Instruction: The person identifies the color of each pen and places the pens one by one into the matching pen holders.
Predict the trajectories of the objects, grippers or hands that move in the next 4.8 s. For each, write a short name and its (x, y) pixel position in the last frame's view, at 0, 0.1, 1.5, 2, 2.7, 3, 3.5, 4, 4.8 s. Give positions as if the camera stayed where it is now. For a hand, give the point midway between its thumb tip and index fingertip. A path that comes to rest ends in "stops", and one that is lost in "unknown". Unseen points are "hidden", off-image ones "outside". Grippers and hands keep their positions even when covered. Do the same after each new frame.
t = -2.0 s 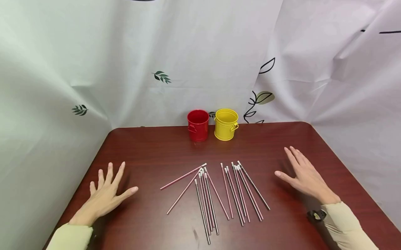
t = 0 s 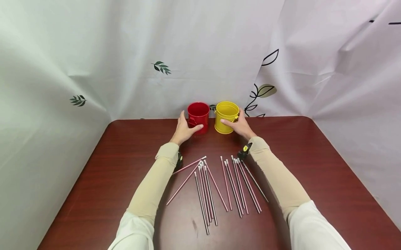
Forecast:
red metal bucket pen holder: (199, 118) (199, 118) (198, 131) (193, 132) (194, 132) (193, 133) (194, 132) (193, 133) hidden
yellow metal bucket pen holder: (227, 117) (227, 117) (232, 132) stops
left hand: (189, 117) (191, 116) (192, 130) (188, 132) stops
right hand: (227, 113) (227, 113) (233, 130) (235, 133) (242, 153) (242, 158) (239, 158) (241, 163) (241, 165)

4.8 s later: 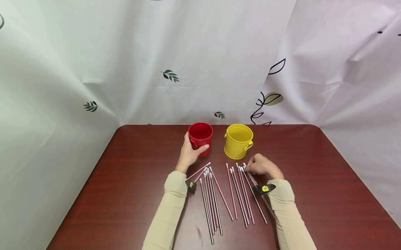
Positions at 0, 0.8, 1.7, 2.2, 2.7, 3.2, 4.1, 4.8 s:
black pencil with white eraser: (258, 186) (259, 178) (256, 154) (256, 152) (253, 150) (236, 137) (214, 115) (208, 131)
right hand: (247, 172) (247, 160) (258, 141) (258, 139) (257, 137) (237, 123) (214, 98) (205, 120)

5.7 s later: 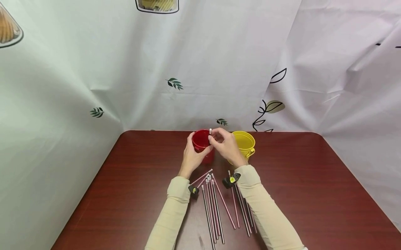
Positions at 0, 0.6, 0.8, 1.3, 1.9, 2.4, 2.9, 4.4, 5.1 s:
black pencil with white eraser: (209, 142) (203, 134) stops
black pencil with white eraser: (256, 203) (256, 203) (256, 203) (256, 203) (255, 201) (253, 199) (250, 188) (245, 165) (242, 158)
right hand: (207, 137) (227, 147) (236, 158) (246, 178) (244, 182) (243, 180) (242, 170) (243, 152) (241, 145)

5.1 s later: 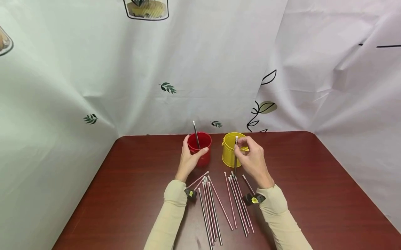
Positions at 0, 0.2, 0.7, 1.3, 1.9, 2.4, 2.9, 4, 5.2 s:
black pencil with white eraser: (236, 158) (229, 151) (212, 131) (207, 126) (206, 133) (204, 140) (203, 140) (196, 137) (196, 137)
right hand: (235, 146) (228, 139) (210, 117) (205, 112) (202, 121) (201, 136) (200, 138) (228, 164) (231, 176)

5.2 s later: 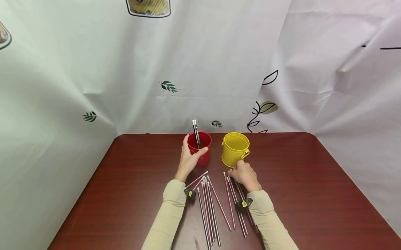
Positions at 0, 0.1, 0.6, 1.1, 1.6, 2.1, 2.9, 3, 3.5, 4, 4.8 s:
black pencil with white eraser: (240, 197) (240, 196) (239, 192) (238, 186) (236, 176) (234, 168) (231, 160) (229, 156) (218, 134) (211, 123) (207, 138)
right hand: (231, 176) (231, 175) (230, 172) (229, 164) (231, 155) (233, 151) (231, 143) (229, 139) (217, 116) (209, 104) (203, 124)

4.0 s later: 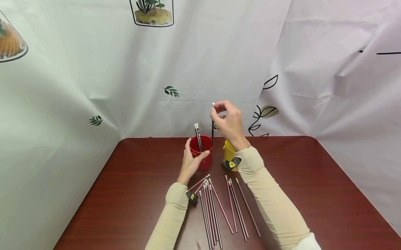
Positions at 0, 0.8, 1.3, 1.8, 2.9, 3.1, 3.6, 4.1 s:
black pencil with white eraser: (213, 126) (209, 141) (207, 143) (196, 140) stops
right hand: (210, 108) (205, 127) (204, 137) (206, 142) (228, 183) stops

